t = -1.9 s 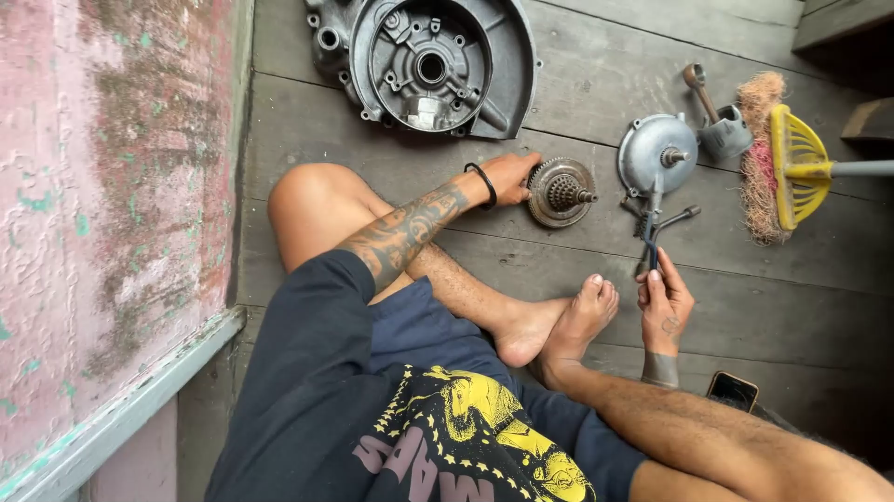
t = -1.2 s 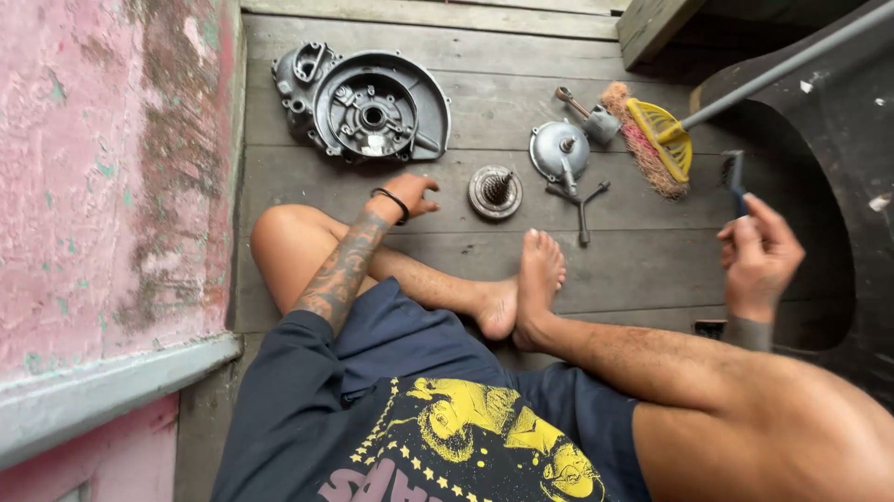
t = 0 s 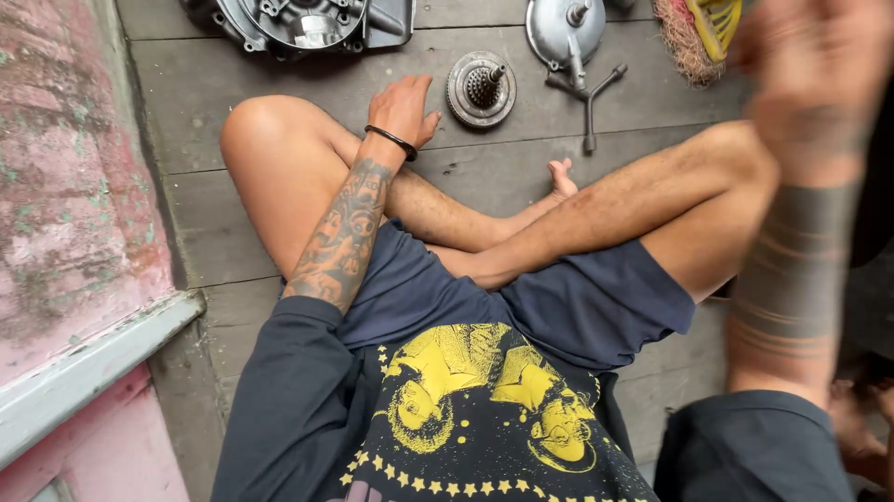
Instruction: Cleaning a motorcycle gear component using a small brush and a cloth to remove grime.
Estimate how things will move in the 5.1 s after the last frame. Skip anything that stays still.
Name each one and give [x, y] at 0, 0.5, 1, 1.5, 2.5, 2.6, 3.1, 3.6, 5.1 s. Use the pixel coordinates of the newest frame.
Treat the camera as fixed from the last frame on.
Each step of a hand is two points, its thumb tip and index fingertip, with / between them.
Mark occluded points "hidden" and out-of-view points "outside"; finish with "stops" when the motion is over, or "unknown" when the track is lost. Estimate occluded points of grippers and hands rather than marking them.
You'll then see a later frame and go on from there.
round metal gear with shaft: [481, 89] [479, 79] [475, 76] [478, 82] [481, 83] [480, 81] [477, 71] [473, 62] [477, 49]
small blue brush: hidden [531, 52] [578, 13] [546, 68] [567, 70] [544, 91] [534, 89] [543, 74] [557, 68]
left hand: [435, 114]/[430, 78] [491, 109]/[462, 27] [481, 103]/[474, 38] [482, 113]/[473, 27] [457, 77]/[443, 32] [461, 75]/[441, 33] [458, 79]/[443, 33] [458, 84]/[435, 23] [446, 69]/[448, 26]
right hand: [768, 38]/[750, 30] [532, 46]/[541, 56] [553, 10]/[569, 25] [546, 67]/[549, 75] [559, 74]/[562, 83] [549, 81]/[549, 92] [538, 85]/[537, 94] [545, 69]/[541, 78] [548, 71]/[547, 72]

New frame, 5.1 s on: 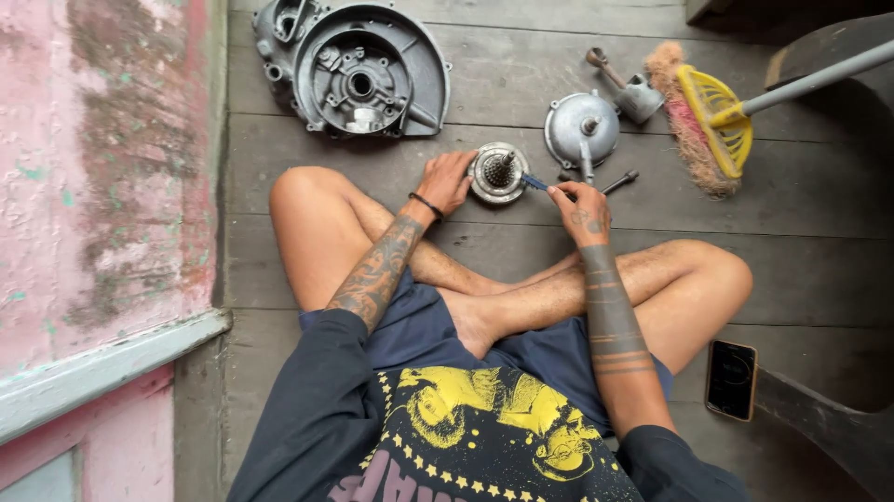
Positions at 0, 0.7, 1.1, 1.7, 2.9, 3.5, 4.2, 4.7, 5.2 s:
round metal gear with shaft: [499, 172] [498, 176] [499, 175] [492, 190] [489, 195] stops
small blue brush: [557, 191] [546, 204] [550, 198] [536, 217] [543, 208] [541, 213] [550, 211] [544, 218] [554, 213]
left hand: [471, 182]/[476, 153] [473, 183]/[479, 152] [479, 196]/[484, 155] [483, 222]/[488, 154] [468, 210]/[452, 148] [470, 209]/[457, 172] stops
right hand: [549, 192]/[550, 194] [539, 203]/[543, 204] [542, 201]/[546, 201] [522, 213]/[528, 214] [528, 206]/[536, 208] [525, 205]/[533, 208] [529, 209]/[536, 210] [528, 214]/[534, 215] [535, 211]/[541, 211]

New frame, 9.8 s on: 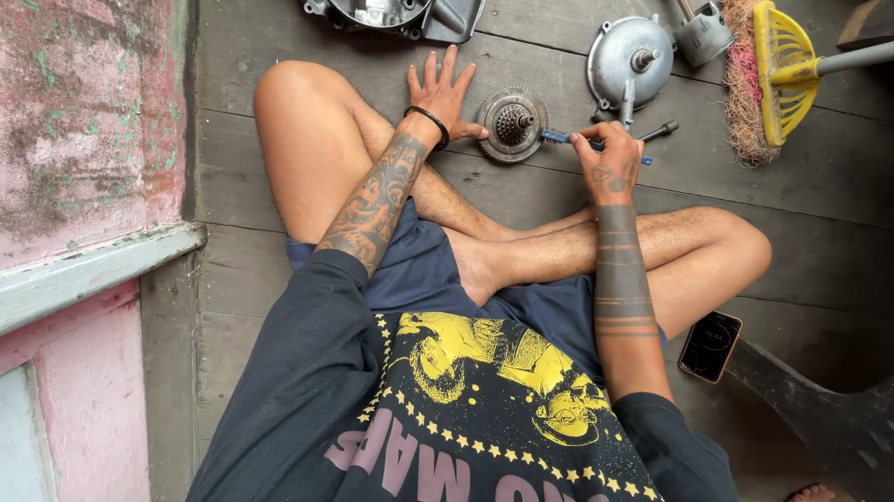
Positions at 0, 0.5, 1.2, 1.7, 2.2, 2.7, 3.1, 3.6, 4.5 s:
small blue brush: [594, 145] [575, 151] [583, 147] [570, 157] [584, 148] [573, 154] stops
right hand: [568, 138]/[575, 140] [553, 145]/[563, 149] [556, 140]/[565, 144] [548, 148]/[560, 153] [557, 140]/[566, 146] [550, 149]/[562, 153] stops

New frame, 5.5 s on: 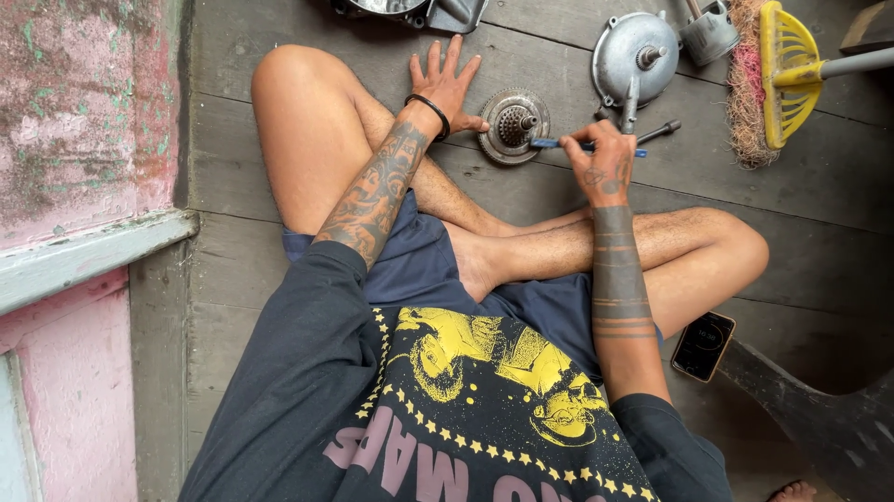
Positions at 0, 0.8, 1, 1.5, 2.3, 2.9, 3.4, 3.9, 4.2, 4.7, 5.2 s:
small blue brush: [587, 146] [590, 148] [579, 151] [578, 153] [586, 147] [586, 148] [575, 153] [581, 153] [582, 150] [579, 149] [568, 158]
left hand: [483, 127]/[475, 55] [486, 121]/[475, 57] [482, 131]/[475, 56] [484, 128]/[475, 55] [483, 133]/[473, 56] [484, 127]/[473, 57] [483, 127]/[473, 58] [483, 103]/[474, 58] [482, 126]/[473, 58] stops
right hand: [560, 140]/[570, 144] [562, 139]/[572, 146] [555, 146]/[567, 151] [554, 144]/[566, 150] [558, 141]/[568, 146] [559, 140]/[568, 147] [550, 148]/[561, 153] [553, 146]/[564, 152] [555, 144]/[566, 150] [550, 144]/[562, 150] [544, 151]/[557, 155]

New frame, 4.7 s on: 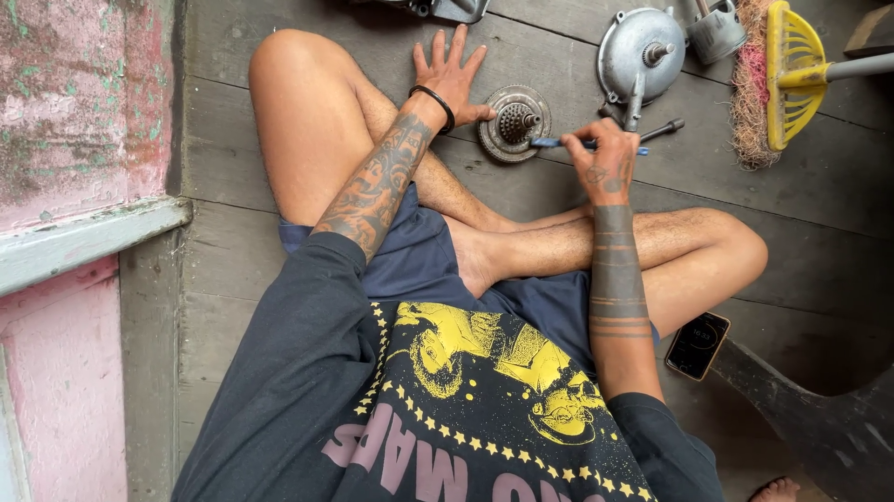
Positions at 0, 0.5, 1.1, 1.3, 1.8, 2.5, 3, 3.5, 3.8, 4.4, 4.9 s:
round metal gear with shaft: [515, 123] [514, 126] [513, 125] [512, 124] [510, 126] [510, 115] [507, 114] [507, 112] stops
small blue brush: [588, 144] [576, 152] [578, 151] [594, 143] [598, 140] [572, 126] [574, 125] [570, 122] [578, 134] [585, 133] [558, 105]
left hand: [490, 113]/[481, 45] [491, 111]/[481, 46] [486, 121]/[480, 46] [490, 115]/[481, 47] [487, 112]/[480, 46] [484, 157]/[514, 71] [478, 158]/[512, 68] [480, 157]/[510, 66] [485, 153]/[503, 64] [492, 126]/[480, 82] [484, 150]/[526, 53]
right hand: [558, 138]/[570, 144] [551, 144]/[565, 148] [553, 141]/[565, 146] [564, 135]/[575, 141] [593, 130]/[596, 140] [572, 124]/[567, 104] [575, 127]/[567, 111] [569, 128]/[562, 113] [577, 139]/[569, 123] [583, 139]/[574, 122] [562, 110]/[556, 91]

